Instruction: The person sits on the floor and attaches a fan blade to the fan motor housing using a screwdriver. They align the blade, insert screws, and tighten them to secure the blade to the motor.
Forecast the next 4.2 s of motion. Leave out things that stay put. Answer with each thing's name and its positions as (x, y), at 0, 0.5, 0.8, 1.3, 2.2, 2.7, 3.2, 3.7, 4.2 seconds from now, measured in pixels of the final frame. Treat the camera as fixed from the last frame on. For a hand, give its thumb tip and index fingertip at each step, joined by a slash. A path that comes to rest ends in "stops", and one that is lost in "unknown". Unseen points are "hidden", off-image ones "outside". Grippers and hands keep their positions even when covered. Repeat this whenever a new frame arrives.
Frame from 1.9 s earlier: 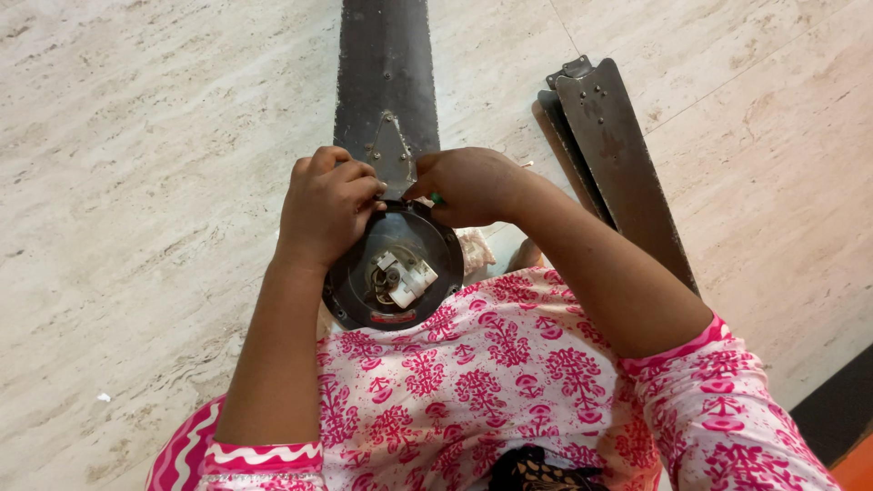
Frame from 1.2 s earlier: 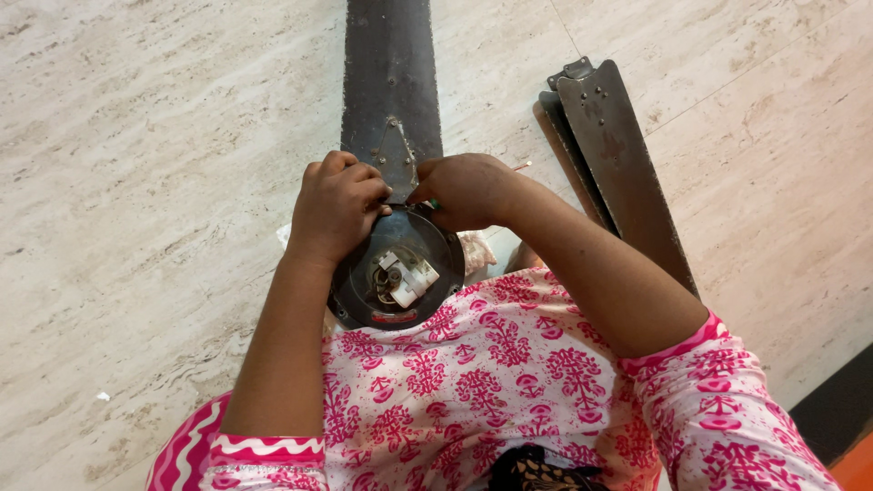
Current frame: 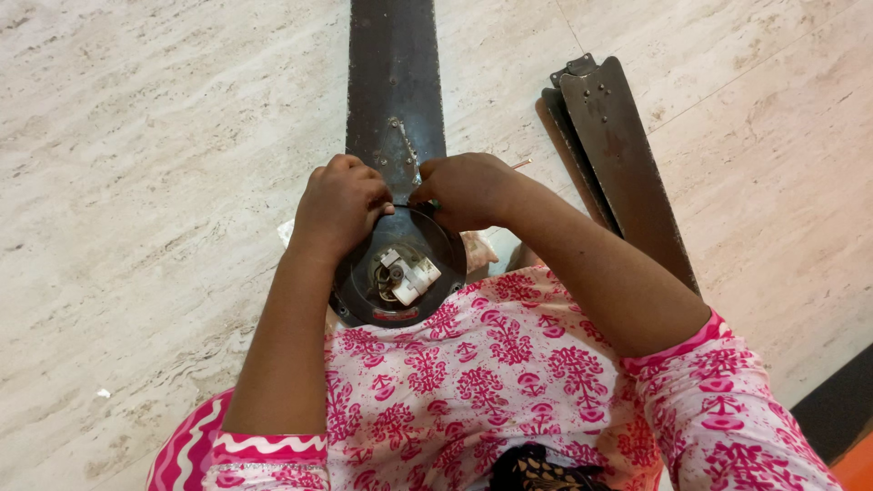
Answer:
green-handled screwdriver: (432, 205) (433, 205) (437, 202) (438, 204) (441, 192) (443, 193) (437, 196) (513, 171) (518, 176)
left hand: (394, 209)/(384, 201) (391, 204)/(386, 199) (393, 206)/(386, 199) (373, 204)/(385, 175) (379, 192)/(388, 169) (379, 192)/(388, 171) (377, 195)/(386, 175) (374, 195)/(382, 175) (370, 188)/(378, 169)

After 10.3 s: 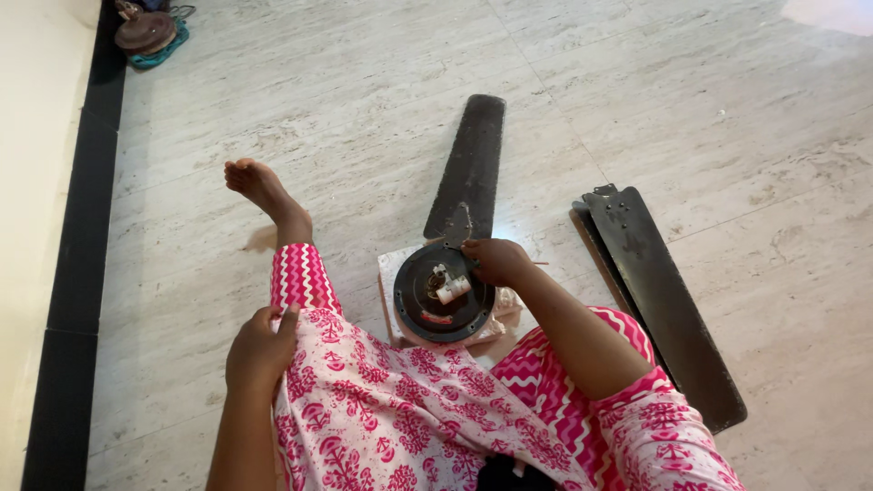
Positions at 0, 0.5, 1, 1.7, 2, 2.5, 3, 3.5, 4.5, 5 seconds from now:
green-handled screwdriver: hidden hidden hidden (490, 262) (491, 258) (608, 352) (637, 367) (668, 306) (519, 223) (503, 233)
left hand: (295, 307)/(279, 312) (309, 271)/(296, 270) (300, 256)/(288, 244) (367, 306)/(350, 292) (384, 342)/(366, 320) (293, 318)/(270, 313) (278, 342)/(275, 343) (370, 349)/(347, 320) (454, 417)/(438, 401) (435, 276)/(425, 262)
right hand: (476, 269)/(463, 248) (470, 271)/(458, 252) (471, 273)/(459, 257) (482, 266)/(473, 252) (485, 264)/(475, 246) (518, 383)/(535, 370) (543, 347)/(553, 342) (636, 298)/(651, 288) (495, 221)/(505, 222) (503, 221)/(509, 218)

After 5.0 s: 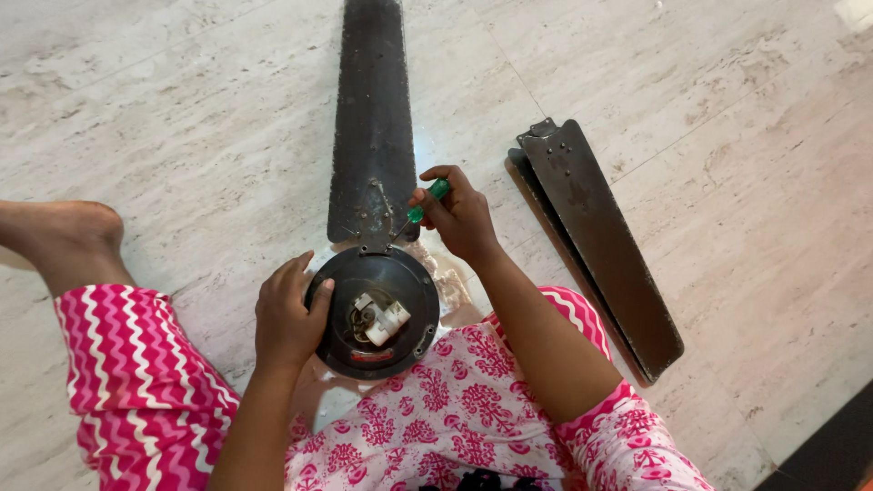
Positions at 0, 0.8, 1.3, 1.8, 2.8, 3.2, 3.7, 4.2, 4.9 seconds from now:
dark metal fan blade: (374, 125) (368, 125) (362, 125) (355, 128) (352, 131) stops
green-handled screwdriver: (420, 209) (418, 210) (402, 223) (393, 226) (402, 226) (403, 227) (391, 234) (393, 232) (387, 237)
left hand: (332, 282)/(312, 256) (364, 273)/(367, 247) (362, 271)/(366, 248) (363, 268)/(367, 246) (363, 269)/(367, 245) (364, 270)/(367, 246) (362, 269)/(366, 245) (360, 268)/(363, 245) (385, 254)/(391, 227)
right hand: (419, 193)/(425, 183) (411, 192)/(424, 185) (394, 217)/(397, 194) (393, 231)/(388, 207) (401, 220)/(405, 206) (402, 222)/(408, 208) (380, 245)/(387, 217) (388, 240)/(383, 211) (389, 253)/(378, 226)

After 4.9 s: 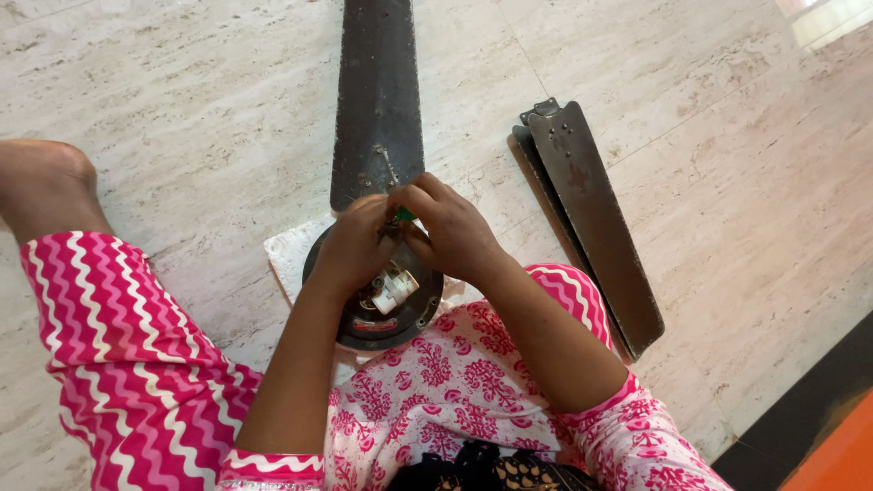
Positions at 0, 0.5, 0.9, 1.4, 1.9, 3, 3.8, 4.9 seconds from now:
green-handled screwdriver: (404, 214) (402, 211) (456, 201) (444, 200) (433, 196) stops
left hand: (395, 231)/(402, 204) (397, 224)/(401, 198) (366, 225)/(384, 191) (348, 220)/(342, 202) (367, 223)/(365, 194) (365, 217)/(366, 199) (372, 223)/(370, 200) (376, 224)/(390, 212)
right hand: (404, 231)/(395, 202) (394, 219)/(395, 194) (458, 173)/(460, 151) (412, 199)/(427, 171) (396, 211)/(431, 162) (390, 221)/(431, 155) (391, 220)/(435, 152) (396, 217)/(423, 170)

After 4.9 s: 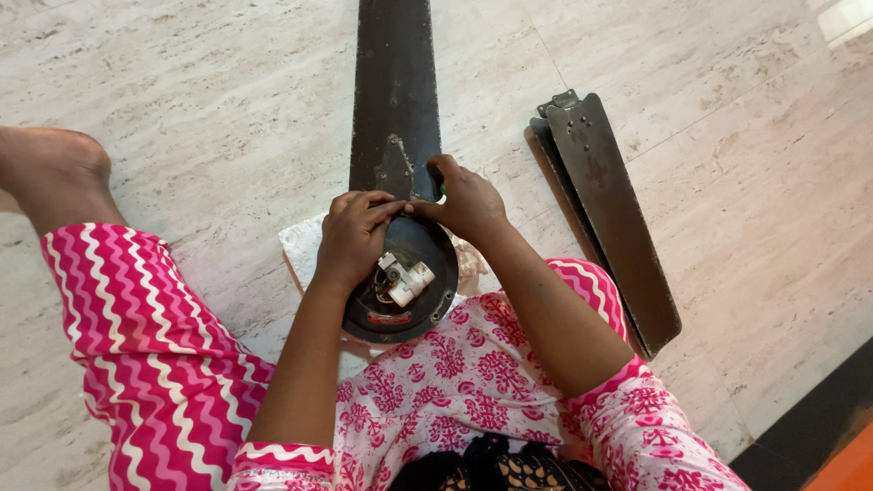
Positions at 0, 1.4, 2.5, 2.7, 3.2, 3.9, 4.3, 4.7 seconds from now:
green-handled screwdriver: (443, 190) (427, 208) (437, 198) (428, 205) stops
left hand: (387, 217)/(402, 205) (378, 211)/(380, 200) (371, 209)/(378, 200) (370, 209)/(377, 201) (370, 208)/(377, 200) (368, 209)/(376, 201) (369, 210)/(375, 197) (372, 211)/(373, 194)
right hand: (407, 211)/(435, 162) (412, 210)/(411, 204) (409, 204)/(420, 194) (407, 210)/(413, 204) stops

